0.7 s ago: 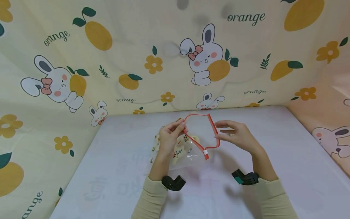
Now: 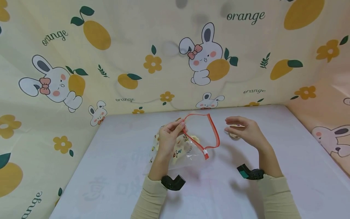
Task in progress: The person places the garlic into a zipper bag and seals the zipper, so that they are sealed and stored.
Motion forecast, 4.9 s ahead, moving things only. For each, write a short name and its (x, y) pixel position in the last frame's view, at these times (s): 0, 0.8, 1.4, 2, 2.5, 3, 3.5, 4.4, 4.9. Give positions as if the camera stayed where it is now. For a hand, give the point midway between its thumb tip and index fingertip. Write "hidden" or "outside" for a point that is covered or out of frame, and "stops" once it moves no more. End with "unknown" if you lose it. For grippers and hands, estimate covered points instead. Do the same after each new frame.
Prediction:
white garlic bulb: (235, 133) (235, 133) (235, 133) (235, 133) (234, 131) (235, 130) (234, 130) (232, 127) (230, 125)
right hand: (229, 125) (235, 121) (238, 120) (237, 121) (236, 126) (238, 129) (238, 129) (236, 126) (234, 124)

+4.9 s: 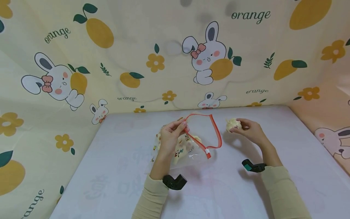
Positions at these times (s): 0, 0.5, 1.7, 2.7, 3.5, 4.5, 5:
white garlic bulb: (234, 125) (232, 123) (227, 122) (226, 122) (222, 126) (216, 130) (210, 135)
right hand: (237, 124) (236, 122) (231, 120) (230, 121) (226, 126) (220, 131) (214, 135)

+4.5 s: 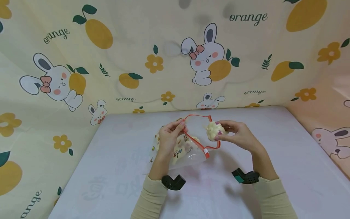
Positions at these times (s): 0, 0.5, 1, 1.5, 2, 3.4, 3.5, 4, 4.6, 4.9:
clear cartoon-printed bag with red zipper: (185, 142) (185, 143) (185, 143) (185, 143) (185, 143) (185, 147) (185, 147) (185, 148) stops
white garlic bulb: (215, 131) (209, 135) (206, 136) (202, 141) (202, 141) (201, 146) (202, 146) (204, 150) (205, 153) (205, 154)
right hand: (218, 131) (212, 136) (210, 136) (208, 136) (208, 135) (220, 152) (221, 155) (222, 162) (222, 169) (222, 173)

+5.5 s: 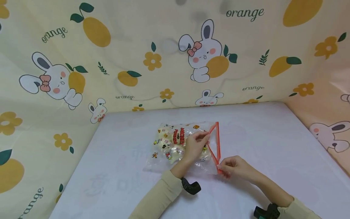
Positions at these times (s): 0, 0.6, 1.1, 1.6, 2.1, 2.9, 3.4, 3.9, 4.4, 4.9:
clear cartoon-printed bag with red zipper: (184, 147) (185, 146) (184, 145) (178, 143) stops
white garlic bulb: (205, 151) (205, 151) (201, 147) (196, 145) stops
left hand: (213, 134) (213, 134) (213, 150) (220, 172) (221, 167) stops
right hand: (223, 170) (226, 166) (222, 163) (215, 159) (217, 162) (217, 165) (217, 163) stops

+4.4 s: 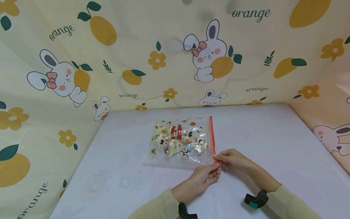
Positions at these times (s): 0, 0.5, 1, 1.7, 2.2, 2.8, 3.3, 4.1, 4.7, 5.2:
right hand: (218, 161) (218, 161) (218, 160) (218, 158) (217, 157) (217, 155) (217, 155) (217, 153) stops

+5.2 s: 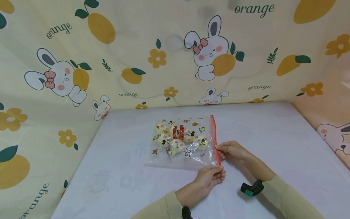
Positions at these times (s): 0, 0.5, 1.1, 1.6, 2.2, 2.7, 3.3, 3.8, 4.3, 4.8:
right hand: (218, 150) (218, 149) (217, 147) (217, 146) (217, 145) (216, 145) stops

